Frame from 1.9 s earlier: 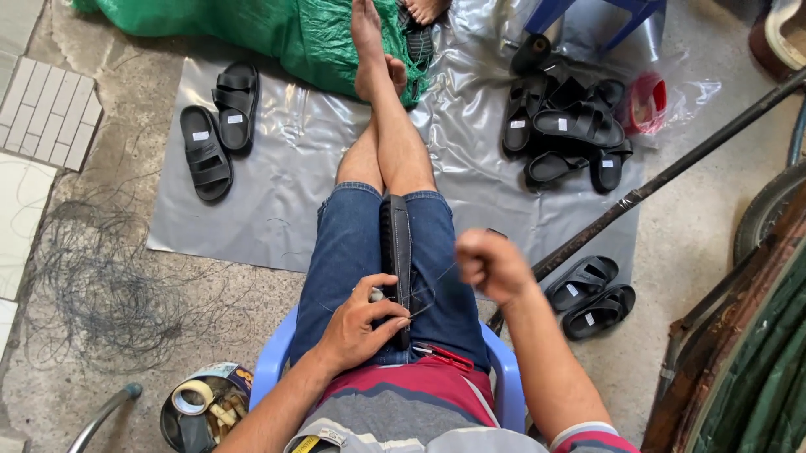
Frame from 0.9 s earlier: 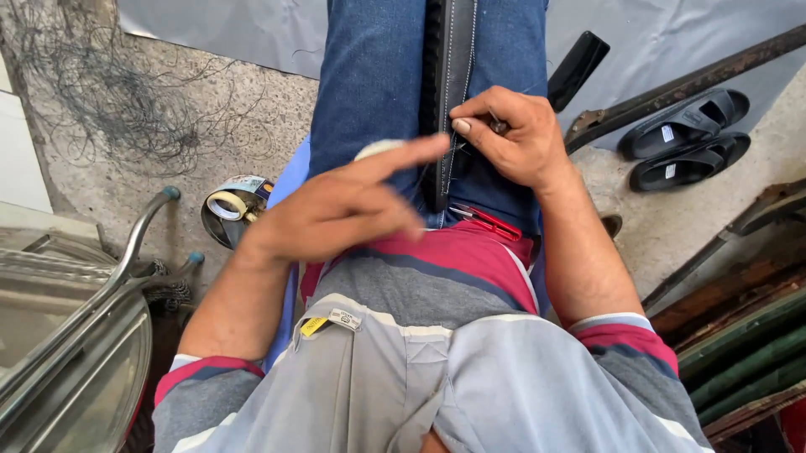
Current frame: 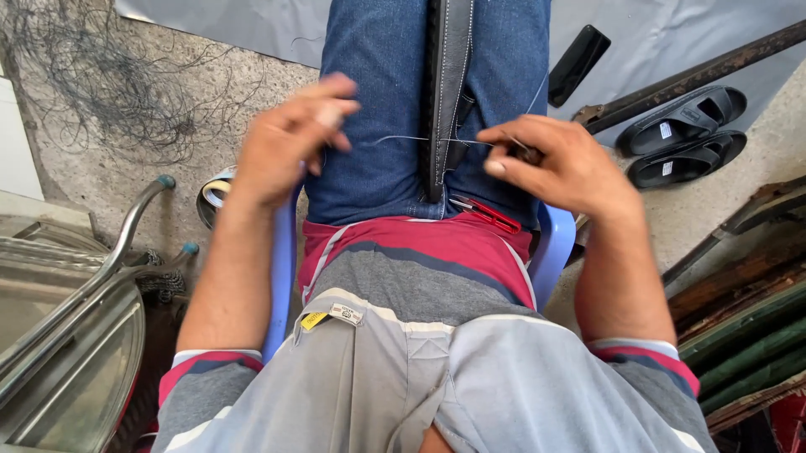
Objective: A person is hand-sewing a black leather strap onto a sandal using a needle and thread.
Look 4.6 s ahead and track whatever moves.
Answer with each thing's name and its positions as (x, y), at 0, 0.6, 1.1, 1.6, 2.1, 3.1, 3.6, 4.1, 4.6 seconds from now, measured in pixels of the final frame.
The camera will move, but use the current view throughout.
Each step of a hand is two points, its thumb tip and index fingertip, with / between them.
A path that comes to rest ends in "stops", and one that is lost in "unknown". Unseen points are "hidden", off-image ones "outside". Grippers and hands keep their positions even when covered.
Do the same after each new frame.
sewing awl with hooked needle: (519, 150) (474, 130) (473, 124) (473, 128) (465, 130) (470, 128) (497, 123) (474, 128) (474, 139)
thin sewing thread: (426, 138) (425, 137) (433, 136) (428, 140) (428, 139) (411, 161) (440, 150) (433, 139) (436, 148)
left hand: (337, 114)/(354, 109) (433, 162)/(434, 89) (432, 162)/(435, 91) (436, 162)/(436, 85) (441, 165)/(444, 84) (376, 191)/(376, 188) (419, 177)/(429, 177) (421, 132)/(430, 122) (416, 149)/(458, 77)
right hand: (488, 168)/(478, 139) (487, 134)/(452, 124) (490, 131)/(453, 119) (491, 133)/(456, 120) (472, 131)/(454, 123) (479, 136)/(451, 109) (490, 139)/(477, 79) (479, 140)/(456, 99) (481, 150)/(455, 105)

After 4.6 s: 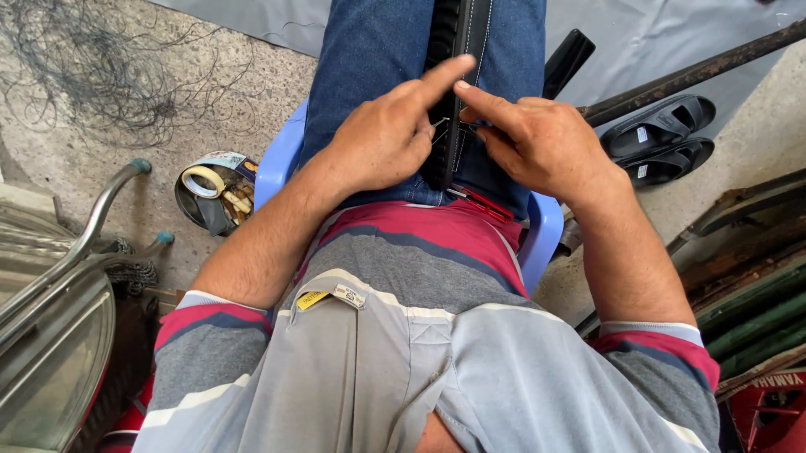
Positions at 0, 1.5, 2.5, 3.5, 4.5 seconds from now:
black sandal with white stitching: (458, 68) (459, 59) (456, 60) (457, 60) (443, 102)
sewing awl with hooked needle: (479, 121) (510, 127) (497, 98) (486, 111) (474, 169)
thin sewing thread: (441, 128) (469, 131) (468, 107) (440, 110) (433, 166)
left hand: (420, 129)/(466, 57) (457, 144)/(460, 137) (413, 173)/(443, 178) (444, 127)/(435, 60) (437, 205)/(424, 129)
right hand: (484, 134)/(463, 85) (483, 144)/(483, 138) (478, 87)/(479, 80) (471, 114)/(477, 91) (451, 174)/(461, 140)

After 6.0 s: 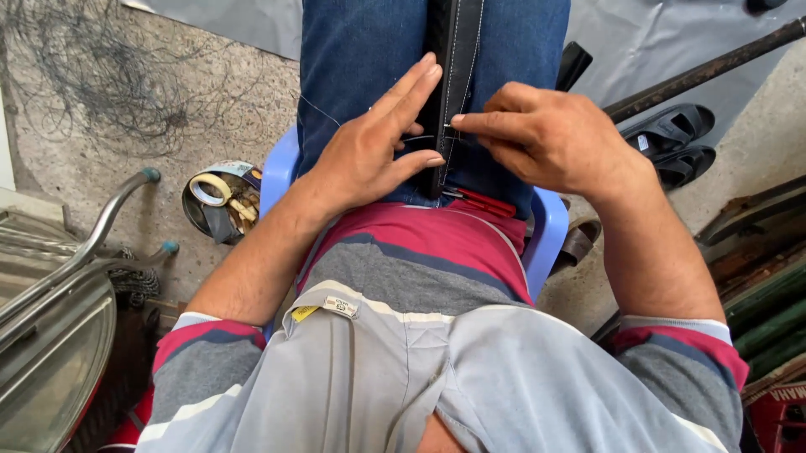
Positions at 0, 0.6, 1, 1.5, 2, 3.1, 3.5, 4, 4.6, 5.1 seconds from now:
sewing awl with hooked needle: (471, 127) (470, 132) (472, 131) (471, 135) (469, 130) (465, 128) (473, 132) (528, 109) (488, 133) (743, 88)
thin sewing thread: (423, 137) (422, 135) (422, 136) (425, 138) (426, 139) (423, 124) (433, 133) (480, 130) (455, 141) (464, 142)
left hand: (437, 163)/(434, 73) (437, 159)/(437, 75) (435, 159)/(438, 76) (445, 163)/(447, 80) (453, 161)/(453, 74) (412, 126)/(401, 107) (412, 140)/(455, 74) (465, 159)/(469, 90) (440, 165)/(441, 156) (423, 162)/(438, 130)
right hand: (490, 138)/(458, 118) (494, 135)/(456, 120) (497, 139)/(456, 121) (480, 147)/(457, 124) (471, 127)/(459, 125) (472, 137)/(454, 118) (494, 147)/(456, 102) (560, 118)/(531, 74) (467, 131)/(487, 131) outside/(794, 47)

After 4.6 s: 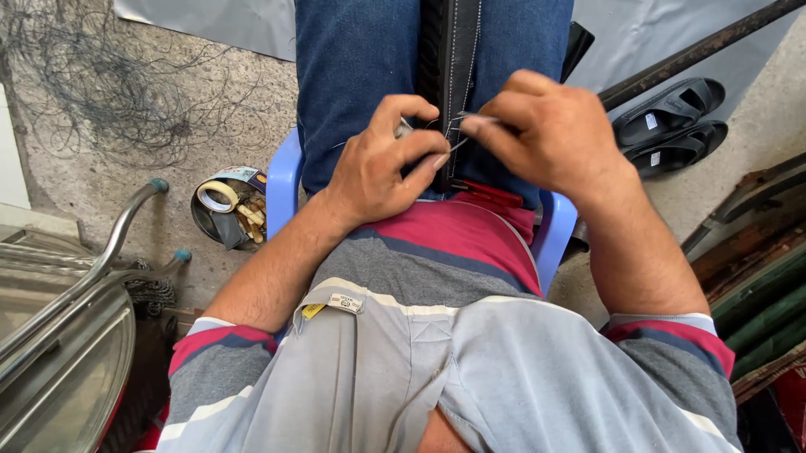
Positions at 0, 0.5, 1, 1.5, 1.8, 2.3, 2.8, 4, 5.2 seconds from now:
sewing awl with hooked needle: (489, 122) (751, 58) (492, 114) (490, 112) (501, 123) (472, 114) (473, 115) (466, 115) (541, 92)
thin sewing thread: (456, 132) (465, 132) (458, 125) (451, 116) (428, 122) (420, 121) (425, 122) (414, 139) (484, 117)
left hand: (441, 157)/(442, 149) (425, 155)/(437, 122) (398, 206)/(419, 222) (424, 126)/(430, 83) (393, 128)/(414, 91) (404, 116)/(401, 45) (440, 145)/(435, 55) (376, 166)/(387, 156) (456, 139)/(456, 70)
right hand: (467, 121)/(487, 120) outside/(803, 11) (468, 112)/(468, 104) (459, 107)/(461, 101) (469, 123)/(465, 110) (496, 121)/(454, 103) (493, 119)/(456, 104) (475, 120)/(452, 97) (568, 104)/(534, 67)

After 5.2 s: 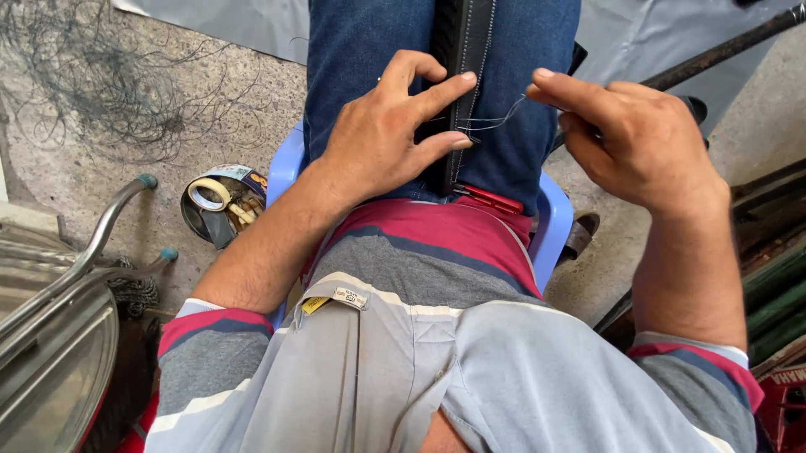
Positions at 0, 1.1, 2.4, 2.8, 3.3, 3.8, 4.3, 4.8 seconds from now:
sewing awl with hooked needle: (547, 101) (580, 100) (497, 102) (499, 104) (484, 117) (476, 111) (477, 120) (478, 119)
thin sewing thread: (491, 122) (475, 133) (436, 123) (434, 118) (401, 119) (427, 119) (432, 122) (437, 125)
left hand: (463, 143)/(466, 75) (445, 152)/(446, 146) (439, 145)/(430, 85) (419, 129)/(435, 87) (338, 74)/(335, 38) (442, 142)/(442, 54) (451, 149)/(452, 63) (458, 155)/(460, 60)
right hand: (571, 114)/(541, 76) (589, 76)/(611, 132) (470, 94)/(473, 86) (468, 99)/(474, 92) (508, 128)/(477, 111) (502, 118)/(463, 102) (489, 127)/(471, 110) (481, 116)/(468, 110)

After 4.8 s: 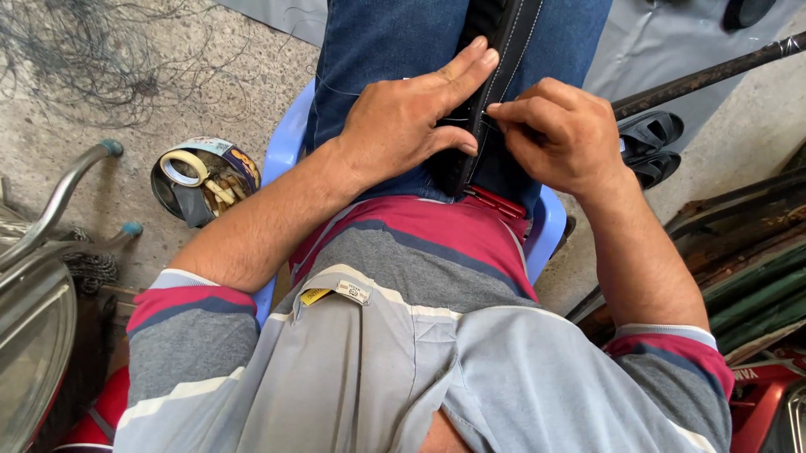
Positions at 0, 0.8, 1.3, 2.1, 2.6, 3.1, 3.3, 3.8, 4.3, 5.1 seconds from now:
sewing awl with hooked needle: (501, 118) (508, 129) (506, 126) (524, 116) (557, 140) (510, 117) (493, 128) (555, 129) (524, 115) (519, 117)
thin sewing thread: (456, 120) (447, 150) (474, 128) (487, 130) (520, 141) (487, 131) (481, 144) (491, 133) (464, 118) (420, 106)
left hand: (473, 152)/(491, 55) (410, 176)/(416, 171) (460, 130)/(478, 116) (447, 117)/(499, 66) (499, 127)/(503, 113) (473, 147)/(476, 140) (469, 149)/(479, 147) (434, 139)/(444, 103) (462, 139)/(471, 87) (304, 18)/(310, 58)
right hand: (504, 115)/(493, 108) (509, 136)/(492, 122) (500, 141)/(485, 114) (549, 149)/(512, 85) (547, 156)/(544, 93) (499, 116)/(515, 123) (491, 143)/(505, 138) (527, 129)/(537, 89) (501, 103)/(506, 96) (543, 134)/(516, 106)

